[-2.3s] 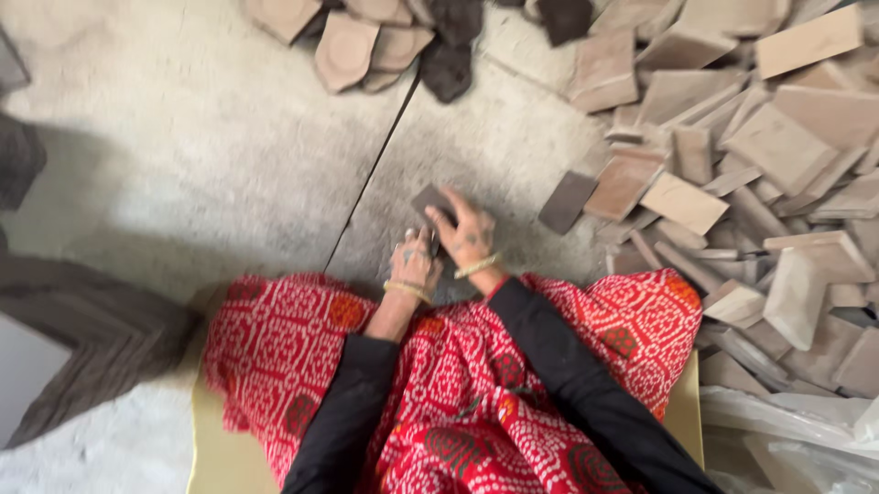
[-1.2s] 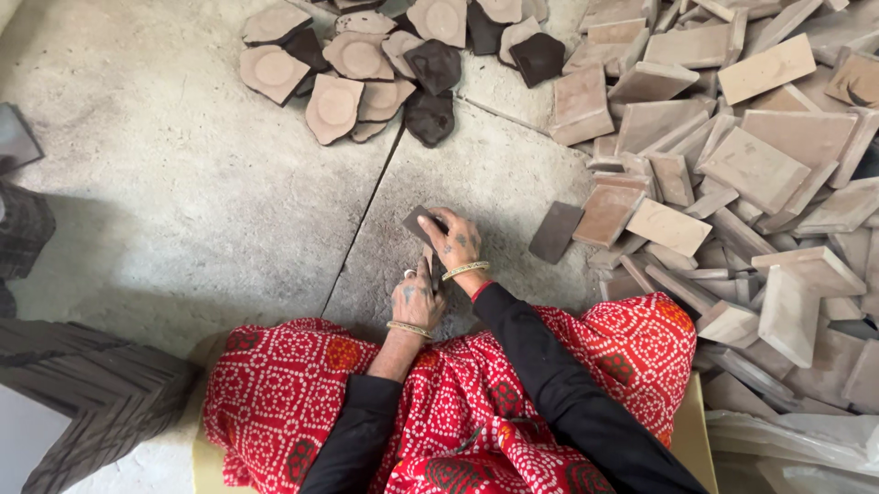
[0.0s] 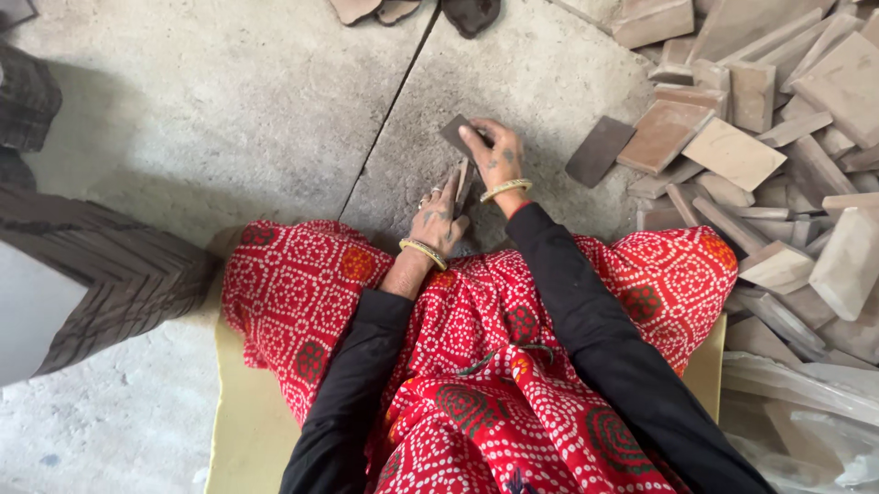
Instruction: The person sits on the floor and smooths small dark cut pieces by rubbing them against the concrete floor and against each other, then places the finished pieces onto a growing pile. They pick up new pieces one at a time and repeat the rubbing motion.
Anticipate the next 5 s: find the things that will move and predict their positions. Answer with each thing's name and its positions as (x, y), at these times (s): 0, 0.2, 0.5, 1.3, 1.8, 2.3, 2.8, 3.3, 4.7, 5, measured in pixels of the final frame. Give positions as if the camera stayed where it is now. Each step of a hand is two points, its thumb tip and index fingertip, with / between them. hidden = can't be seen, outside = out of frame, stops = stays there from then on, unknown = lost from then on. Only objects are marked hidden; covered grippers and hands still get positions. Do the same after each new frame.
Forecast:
dark rectangular sanding block: (463, 136) (447, 158) (443, 151) (450, 142) (451, 142) (444, 142) (455, 145) (434, 175) (446, 180) (454, 171)
dark shield-shaped tile piece: (463, 181) (453, 201) (447, 194) (449, 182) (447, 182) (448, 179) (454, 185) (447, 209) (451, 213) (453, 214)
left hand: (464, 222)/(452, 168) (467, 212)/(453, 168) (459, 207)/(460, 177) (457, 206)/(451, 159) (457, 203)/(452, 163) (458, 197)/(450, 164) (461, 209)/(456, 163) (455, 212)/(444, 198) (452, 226)/(449, 205) (456, 224)/(450, 188)
right hand: (462, 127)/(469, 121) (450, 155)/(462, 135) (442, 147)/(453, 125) (455, 143)/(464, 131) (452, 140)/(462, 126) (448, 131)/(456, 122) (454, 132)/(457, 128) (437, 163)/(439, 157) (454, 174)/(458, 167) (455, 167)/(466, 152)

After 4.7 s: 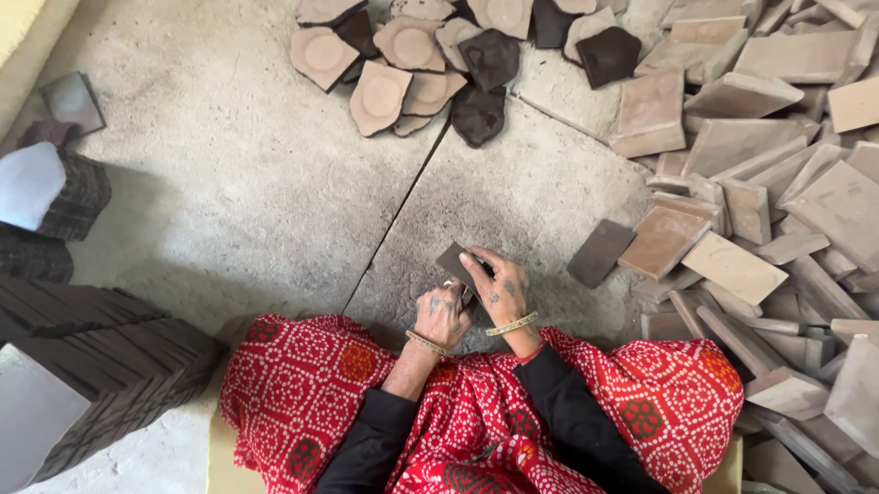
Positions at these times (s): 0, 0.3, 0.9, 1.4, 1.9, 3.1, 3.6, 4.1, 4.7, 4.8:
dark rectangular sanding block: (460, 263) (467, 258) (494, 245) (479, 243) (473, 246) (452, 269) (461, 249) (490, 241) (471, 242) (473, 238)
dark shield-shaped tile piece: (464, 294) (465, 296) (469, 276) (471, 282) (471, 283) (463, 300) (464, 292) (467, 277) stops
left hand: (464, 306)/(462, 285) (468, 305)/(463, 271) (475, 292)/(474, 259) (467, 302)/(471, 265) (474, 292)/(474, 259) (467, 315)/(457, 283) (475, 311)/(460, 269) (468, 310)/(461, 265) stops
right hand: (467, 259)/(472, 250) (468, 255)/(479, 240) (498, 247)/(499, 238) (478, 244)/(487, 236) (479, 242)/(489, 232) (458, 260)/(458, 256) (463, 248)/(475, 236) (494, 237)/(496, 233) (474, 241)/(484, 233) (473, 240)/(480, 229)

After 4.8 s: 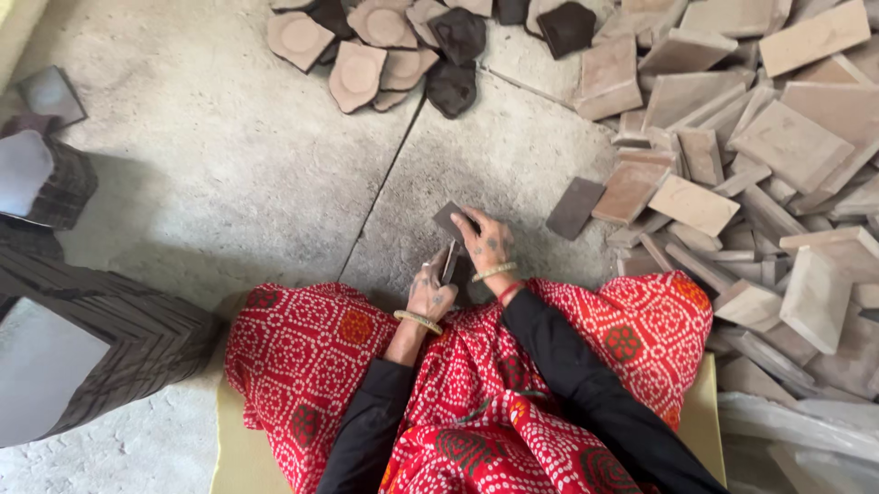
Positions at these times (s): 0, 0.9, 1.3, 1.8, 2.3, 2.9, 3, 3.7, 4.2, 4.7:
dark rectangular sanding block: (453, 221) (464, 222) (473, 219) (450, 246) (449, 246) (433, 263) (424, 260) (435, 257) (474, 243) (453, 240)
dark shield-shaped tile piece: (450, 262) (453, 260) (454, 252) (440, 259) (435, 257) (425, 269) (416, 269) (425, 265) (419, 230) (431, 225)
left hand: (450, 287)/(446, 244) (448, 288)/(446, 245) (448, 273)/(445, 237) (443, 269)/(436, 246) (432, 275)/(434, 250) (426, 281)/(427, 265) (424, 281)/(421, 270) (428, 274)/(427, 261) (429, 234)/(432, 224) (396, 212)/(412, 194)
right hand: (453, 222)/(460, 212) (455, 216)/(470, 206) (475, 214)/(474, 213) (447, 231)/(441, 236) (444, 258)/(445, 224) (449, 279)/(437, 237) (443, 280)/(432, 238) (450, 274)/(437, 231) (462, 248)/(480, 223) (443, 255)/(457, 222)

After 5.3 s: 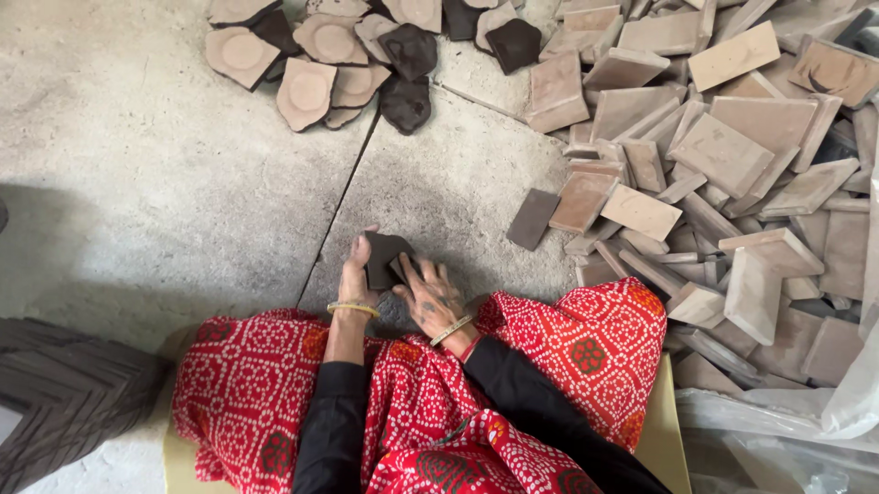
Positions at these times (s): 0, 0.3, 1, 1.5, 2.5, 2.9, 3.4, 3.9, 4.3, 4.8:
dark rectangular sanding block: (401, 268) (392, 268) hidden hidden hidden hidden hidden (378, 257) hidden hidden
dark shield-shaped tile piece: (389, 261) (390, 260) (397, 264) (401, 264) (405, 262) (404, 262) (404, 259) (397, 261) (383, 250) (368, 231)
left hand: (359, 236)/(376, 226) (339, 241)/(369, 232) (330, 253)/(370, 227) (338, 257)/(367, 231) (333, 252)/(372, 223) (334, 252)/(372, 225) (332, 245)/(378, 216) (347, 242)/(391, 229) (340, 237)/(359, 217) (310, 244)/(343, 204)
right hand: (394, 290)/(404, 254) (378, 301)/(387, 252) (365, 294)/(359, 243) (364, 287)/(364, 234) (363, 276)/(365, 226) (360, 283)/(364, 231) (359, 281)/(360, 229) (377, 269)/(386, 222) (413, 238)/(417, 203) (424, 236)/(418, 213)

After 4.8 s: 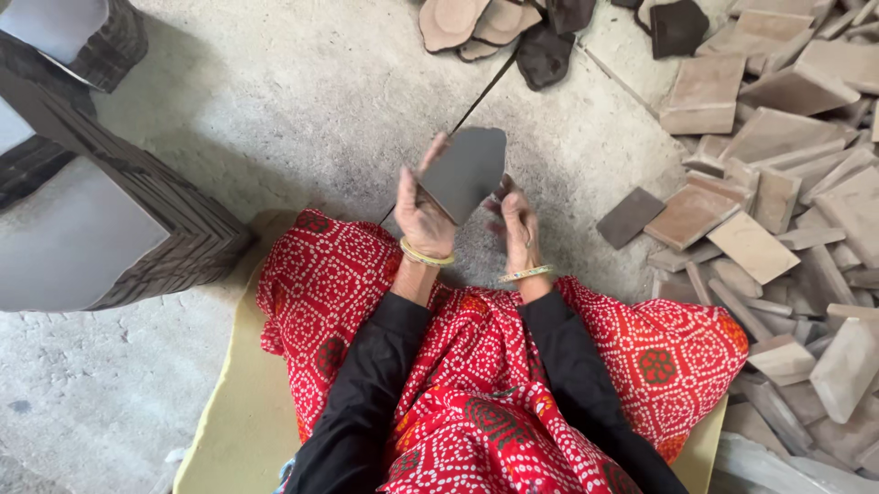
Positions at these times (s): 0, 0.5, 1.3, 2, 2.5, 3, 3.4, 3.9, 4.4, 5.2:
dark rectangular sanding block: hidden hidden (538, 226) (538, 226) (536, 216) (534, 207) (497, 211) (465, 214) hidden hidden
dark shield-shaped tile piece: (464, 173) (506, 181) (213, 207) (102, 236) stops
dark shield-shaped tile piece with rough edges: (544, 58) (544, 58) (544, 58) (544, 58) (544, 58) (544, 58) (544, 58) (544, 58) (528, 61) (525, 63)
left hand: (402, 167)/(442, 139) (496, 194)/(503, 182) (516, 206)/(515, 200) (536, 201)/(534, 199) (534, 213)/(530, 209) (487, 157)/(501, 163) (443, 184)/(451, 188) (465, 139)/(457, 134) (514, 108)/(490, 75) (511, 91)/(482, 45)
right hand: (510, 197)/(503, 173) (494, 196)/(493, 178) (309, 262)/(216, 129) (254, 283)/(103, 179) (266, 272)/(170, 160) (542, 201)/(552, 175) (482, 247)/(496, 207) (453, 260)/(460, 219) (425, 263)/(435, 242) (413, 268)/(422, 250)

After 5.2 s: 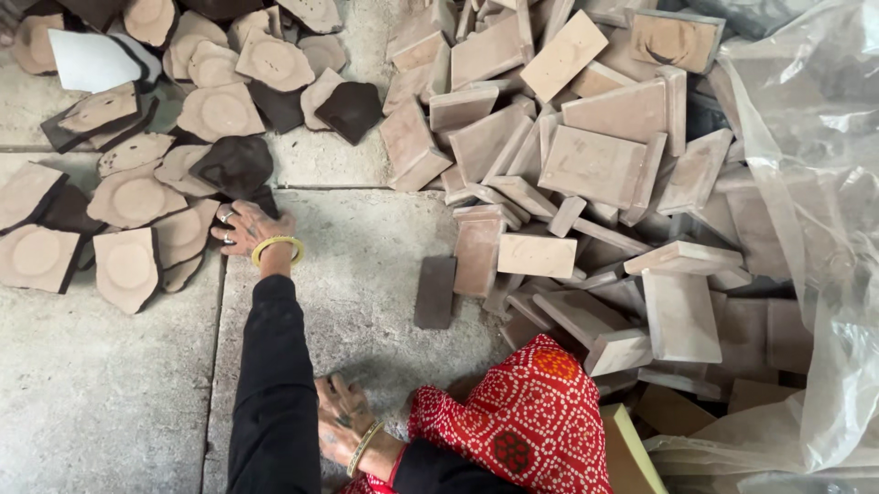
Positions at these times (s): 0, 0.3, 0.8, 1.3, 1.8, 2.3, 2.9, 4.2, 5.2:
dark rectangular sanding block: hidden (306, 379) (331, 398) (355, 354) (367, 338) (358, 351) (311, 295) (348, 326) hidden
dark shield-shaped tile piece with rough edges: (255, 209) (286, 237) (269, 354) (274, 356) (274, 356) (274, 356) (274, 356) (337, 316) (329, 325)
left hand: (290, 214)/(233, 201) (307, 260)/(266, 218) (297, 349)/(312, 307) (345, 363)/(341, 350) (356, 343)/(356, 325) (247, 337)/(235, 321) (151, 370)/(150, 358) (351, 360)/(305, 326) (340, 368)/(291, 323)
right hand: (318, 438)/(313, 414) (322, 414)/(300, 382) (343, 400)/(325, 377) (364, 364)/(357, 349) (381, 347)/(379, 330) (373, 351)/(361, 336) (329, 321)/(309, 299) (369, 354)/(342, 323) (329, 343)/(311, 312)

